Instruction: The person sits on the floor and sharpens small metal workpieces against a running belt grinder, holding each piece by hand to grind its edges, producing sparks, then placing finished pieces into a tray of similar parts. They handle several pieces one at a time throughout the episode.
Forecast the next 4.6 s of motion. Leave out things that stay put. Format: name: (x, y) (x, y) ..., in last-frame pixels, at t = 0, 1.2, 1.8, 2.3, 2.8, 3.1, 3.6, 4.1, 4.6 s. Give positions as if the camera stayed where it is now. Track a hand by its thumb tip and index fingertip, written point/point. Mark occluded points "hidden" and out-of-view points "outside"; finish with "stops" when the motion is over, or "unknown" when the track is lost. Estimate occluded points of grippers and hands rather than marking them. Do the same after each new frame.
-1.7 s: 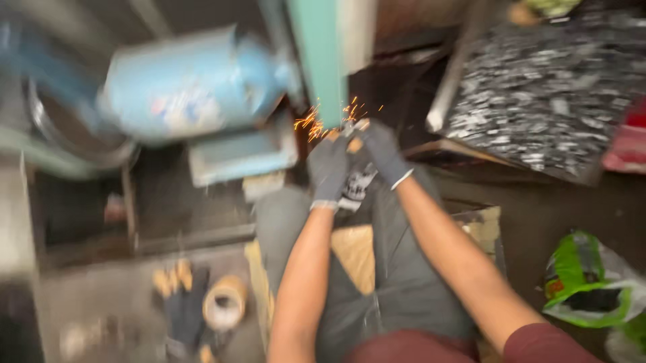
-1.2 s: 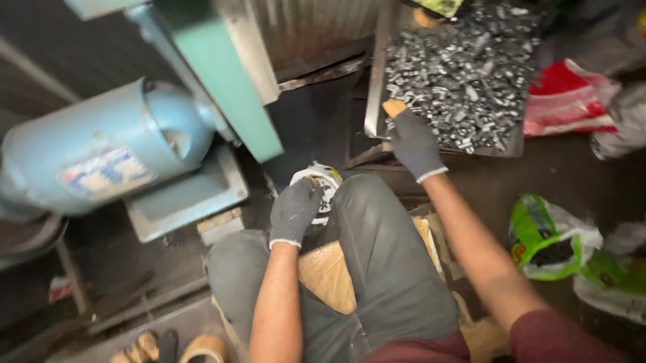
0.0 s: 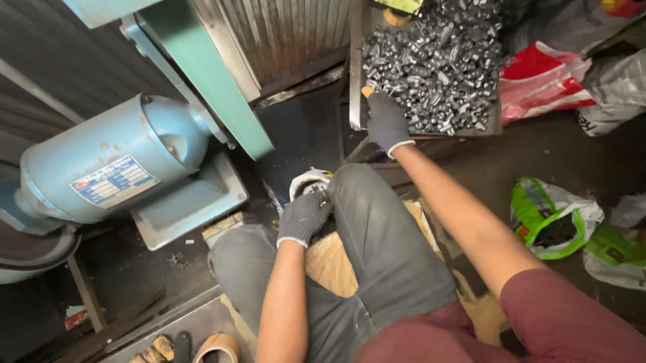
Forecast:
small shiny metal workpiece: hidden (319, 193) (299, 185) stops
left hand: (330, 203)/(324, 200) (324, 201)/(328, 200) (301, 196)/(304, 197) (300, 195)/(304, 194) stops
right hand: (371, 111)/(368, 100) (322, 189)/(313, 161) (302, 193)/(301, 195) (302, 192)/(298, 192) (303, 191)/(305, 196) (301, 192)/(302, 197) (301, 191)/(300, 194) (301, 193)/(299, 193) (301, 192)/(304, 195)

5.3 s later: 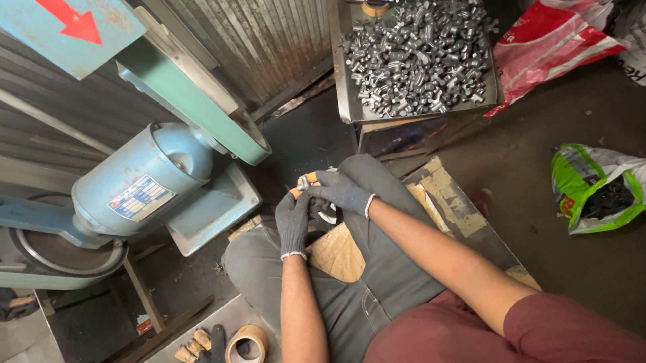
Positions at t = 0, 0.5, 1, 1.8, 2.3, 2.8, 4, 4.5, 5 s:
small shiny metal workpiece: (303, 184) (304, 183) (303, 183) (301, 183) (280, 170) (283, 172) (286, 180) (283, 173) (290, 168)
left hand: (306, 193)/(312, 190) (307, 191)/(312, 191) (307, 192)/(312, 192) (304, 192)/(309, 189) (283, 179)/(282, 192) (286, 185)/(286, 195) (282, 179)/(277, 173) (281, 176)/(283, 185) (279, 168)/(288, 178)
right hand: (306, 189)/(307, 190) (304, 189)/(310, 194) (307, 188)/(305, 190) (304, 186)/(299, 184) (283, 172)/(279, 171) (291, 175)/(288, 174) (290, 182)/(291, 174) (289, 170)/(292, 174) (294, 167)/(292, 161)

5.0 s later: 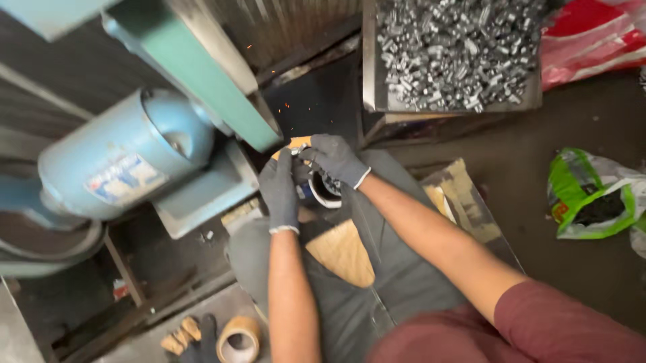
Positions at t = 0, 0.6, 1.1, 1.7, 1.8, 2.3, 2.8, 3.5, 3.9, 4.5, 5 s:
left hand: (286, 151)/(294, 162) (292, 164)/(287, 174) (290, 156)/(289, 168) (288, 153)/(290, 155) (292, 160)/(291, 162) (340, 170)/(336, 166) (337, 178)/(332, 167) (330, 187)/(328, 174) (319, 183)/(319, 184) (321, 182)/(326, 179) (318, 182)/(315, 185)
right hand: (302, 151)/(299, 144) (299, 156)/(302, 166) (295, 150)/(292, 149) (300, 143)/(298, 142) (318, 144)/(317, 135) (411, 91)/(408, 79) (386, 88)/(391, 63) (324, 179)/(317, 165) (318, 178)/(322, 184) (321, 180)/(316, 177) (319, 176)/(312, 169)

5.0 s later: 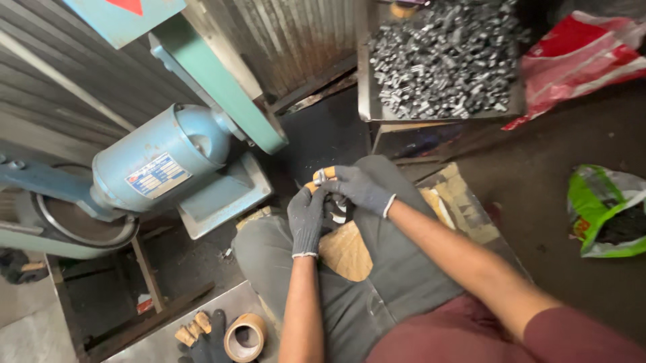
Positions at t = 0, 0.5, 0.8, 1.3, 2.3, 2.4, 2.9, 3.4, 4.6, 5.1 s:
small shiny metal workpiece: (321, 177) (293, 164) (294, 169) (292, 166) (300, 154) (298, 151) (302, 165) (291, 161) (291, 165) (302, 157)
left hand: (322, 188)/(320, 192) (295, 173)/(292, 184) (297, 177)/(298, 191) (296, 173)/(299, 182) (302, 165)/(300, 174) (298, 158)/(297, 167) (297, 172)/(293, 166) (287, 167)/(290, 174) (288, 170)/(290, 182) (298, 162)/(295, 169)
right hand: (322, 181)/(317, 176) (297, 166)/(296, 166) (302, 175)/(303, 174) (297, 170)/(297, 171) (303, 158)/(300, 153) (304, 159)/(302, 157) (302, 169)/(303, 159) (296, 158)/(297, 162) (296, 164)/(297, 169) (309, 157)/(306, 159)

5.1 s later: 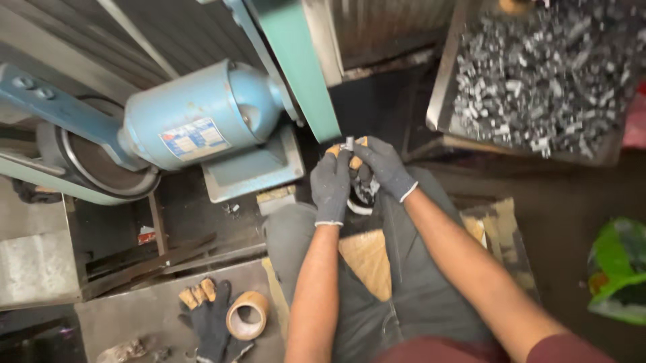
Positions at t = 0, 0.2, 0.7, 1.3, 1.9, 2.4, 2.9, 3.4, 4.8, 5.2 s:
small shiny metal workpiece: hidden hidden hidden hidden (359, 177) (369, 171) (356, 165) (334, 151) (340, 150) (346, 157)
left hand: (344, 151)/(337, 156) (342, 147)/(339, 157) (361, 174)/(353, 176) (383, 178)/(380, 171) (364, 191)/(360, 183) (369, 182)/(370, 175) (351, 177)/(341, 183) (334, 157)/(333, 165) (343, 153)/(335, 149) (342, 162)/(339, 163)
right hand: (356, 147)/(351, 148) (353, 136)/(348, 136) (447, 132)/(453, 121) (457, 113)/(467, 98) (361, 187)/(360, 174) (376, 180)/(373, 167) (361, 173)/(357, 158) (341, 150)/(338, 150) (350, 156)/(348, 152) (354, 163)/(352, 163)

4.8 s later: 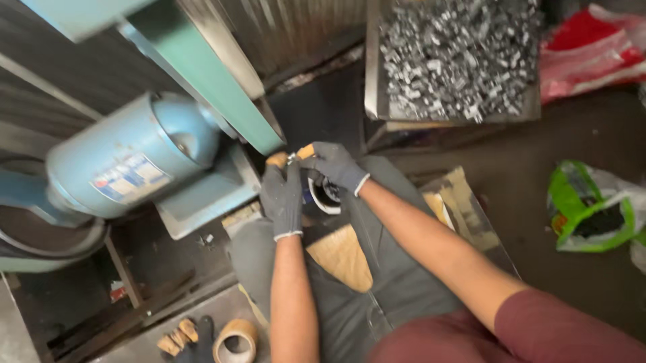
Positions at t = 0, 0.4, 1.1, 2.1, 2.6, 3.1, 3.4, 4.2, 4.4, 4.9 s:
left hand: (294, 160)/(286, 158) (296, 169)/(294, 171) (296, 162)/(296, 172) (293, 171)/(288, 158) (283, 164)/(285, 171) (290, 164)/(294, 170) (290, 153)/(294, 167) (341, 178)/(335, 175) (339, 179)/(338, 178) (335, 190)/(332, 188)
right hand: (303, 161)/(301, 158) (308, 167)/(307, 168) (307, 155)/(305, 152) (304, 167)/(300, 164) (294, 155)/(295, 162) (304, 157)/(304, 157) (300, 145)/(304, 151) (396, 99)/(383, 81) (395, 97)/(385, 85) (393, 106)/(389, 100)

